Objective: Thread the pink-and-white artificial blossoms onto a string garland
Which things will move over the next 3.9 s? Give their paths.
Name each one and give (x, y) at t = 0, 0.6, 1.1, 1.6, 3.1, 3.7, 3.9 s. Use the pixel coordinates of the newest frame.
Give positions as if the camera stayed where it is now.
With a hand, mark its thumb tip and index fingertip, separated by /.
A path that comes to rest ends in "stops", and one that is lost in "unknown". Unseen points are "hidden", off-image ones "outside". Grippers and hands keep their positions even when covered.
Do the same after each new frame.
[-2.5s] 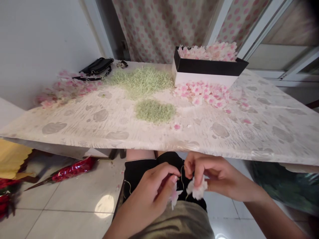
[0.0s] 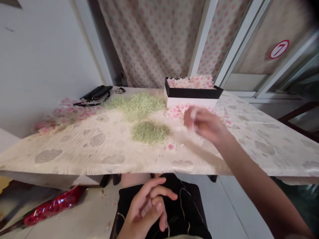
pink-and-white blossom sprig: (192, 118) (201, 60) hidden hidden hidden hidden hidden
pink-and-white blossom: hidden hidden hidden hidden (194, 136) (187, 142) (184, 148)
left hand: (161, 200)/(165, 181) (154, 194)/(162, 178) (156, 193)/(167, 183) unknown
right hand: (191, 114)/(192, 117) (196, 66)/(195, 64) (187, 94)/(186, 92) (179, 111)/(178, 108) (202, 135)/(199, 129) (198, 142)/(197, 131) (197, 147)/(195, 135)

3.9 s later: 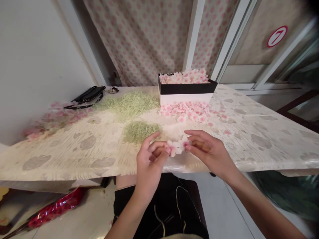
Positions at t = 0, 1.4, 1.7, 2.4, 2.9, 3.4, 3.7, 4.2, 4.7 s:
pink-and-white blossom: (172, 149) (155, 169) (175, 177) (172, 179) (171, 179) (170, 180) (164, 184) (163, 185) (156, 180)
left hand: (171, 146)/(161, 134) (162, 169)/(157, 153) (172, 178)/(161, 159) (174, 178)/(162, 162) (173, 178)/(163, 164) (172, 180)/(162, 166) (165, 181)/(154, 169) (163, 182)/(153, 170) (155, 178)/(145, 168)
right hand: (186, 147)/(184, 134) (181, 167)/(176, 168) (178, 177)/(176, 169) (177, 178)/(174, 167) (177, 178)/(173, 168) (176, 180)/(171, 169) (179, 155)/(174, 154) (168, 134)/(169, 134) (175, 145)/(174, 144)

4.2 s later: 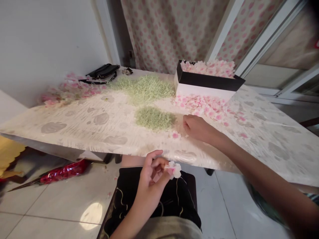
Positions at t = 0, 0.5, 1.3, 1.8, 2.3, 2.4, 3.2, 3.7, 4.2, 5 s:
pink-and-white blossom: (173, 170) (167, 164) (185, 154) (191, 162) (211, 146) (213, 145) (210, 146) (210, 146) (205, 144) (196, 198)
thin green stem: hidden hidden hidden hidden hidden hidden (133, 93) (123, 84) (138, 88) (191, 190)
left hand: (174, 168)/(164, 155) (167, 162)/(158, 151) (185, 153)/(173, 138) (187, 164)/(184, 145) (168, 141)/(174, 143) (149, 118)/(152, 119) (141, 93)/(140, 92) (134, 82)/(132, 86) (145, 90)/(146, 95) (188, 188)/(190, 199)
right hand: (180, 124)/(181, 124) (192, 135)/(189, 134) (188, 162)/(192, 164) (191, 164)/(196, 164) (211, 147)/(210, 148) (212, 145)/(212, 145) (211, 145)/(209, 145) (209, 146)/(207, 145) (206, 147)/(206, 144) (198, 184)/(195, 198)

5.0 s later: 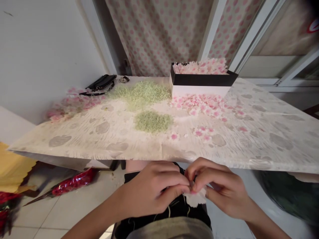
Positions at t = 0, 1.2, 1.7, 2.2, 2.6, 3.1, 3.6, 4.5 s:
pink-and-white blossom: (195, 196) (193, 191) hidden hidden hidden (162, 165) (171, 176) (168, 187)
pink-and-white blossom: (174, 137) (174, 137) (174, 137) (174, 134) (173, 131) (178, 138) (183, 149) (183, 157)
thin green stem: (190, 188) (177, 172) (166, 145) hidden hidden hidden hidden hidden
pink-and-white blossom: hidden hidden hidden (202, 125) (199, 126) (188, 128) (186, 148) hidden
left hand: (186, 186)/(190, 197) (179, 164)/(176, 177) (174, 146)/(175, 152) (176, 134)/(173, 136) (173, 128)/(171, 136) (176, 136)/(174, 144) (181, 145)/(180, 154) (182, 155)/(178, 164)
right hand: (197, 181)/(193, 196) (191, 191)/(192, 188) (200, 134)/(199, 136) (203, 127)/(200, 122) (196, 127)/(193, 125) (190, 128)/(193, 127) (184, 151)/(191, 150) (188, 141)/(187, 136)

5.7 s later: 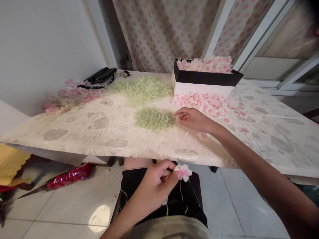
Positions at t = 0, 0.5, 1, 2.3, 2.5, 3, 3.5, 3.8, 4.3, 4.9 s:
pink-and-white blossom: (164, 200) (161, 193) (167, 192) hidden hidden hidden (171, 205) (156, 229) (148, 224) hidden
pink-and-white blossom: (182, 173) (176, 162) (175, 157) (195, 191) (198, 198) (195, 197) (189, 187) (193, 201) (164, 226) hidden
thin green stem: hidden hidden hidden hidden hidden hidden (175, 176) (171, 183) hidden hidden
pink-and-white blossom: hidden hidden hidden hidden hidden hidden hidden (205, 131) (208, 130) (236, 131)
left hand: (182, 170)/(179, 179) (177, 161)/(173, 171) (176, 158)/(174, 166) (186, 186)/(192, 192) (188, 193)/(193, 205) (188, 190)/(195, 205) (174, 171)/(173, 183) (171, 183)/(176, 195) (173, 189)/(170, 211) (212, 132)/(209, 127)
right hand: (178, 121)/(175, 119) (185, 128)/(185, 126) (182, 164)/(183, 168) (195, 184)/(193, 193) (196, 190)/(194, 201) (190, 187)/(195, 197) (187, 185)/(188, 186) (188, 187)/(190, 194) (214, 132)/(207, 129) (232, 129)/(235, 123)

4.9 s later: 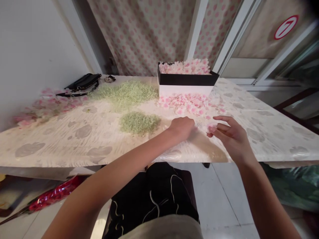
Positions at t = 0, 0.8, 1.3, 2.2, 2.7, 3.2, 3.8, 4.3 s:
pink-and-white blossom: (211, 129) (184, 152) (176, 161) (169, 164) (157, 179) (167, 197) (158, 195) (152, 187)
left hand: (194, 131)/(193, 126) (170, 146)/(173, 140) (181, 164)/(176, 177) (176, 165)/(169, 177) (162, 178)/(155, 191) (177, 197)/(168, 210) (166, 192)/(158, 206) (157, 184)/(153, 196)
right hand: (209, 127)/(212, 121) (185, 150)/(187, 148) (181, 161)/(181, 151) (177, 163)/(175, 151) (167, 136)/(162, 138) (157, 128)/(158, 130) (164, 128)/(162, 130) (165, 128)/(164, 129)

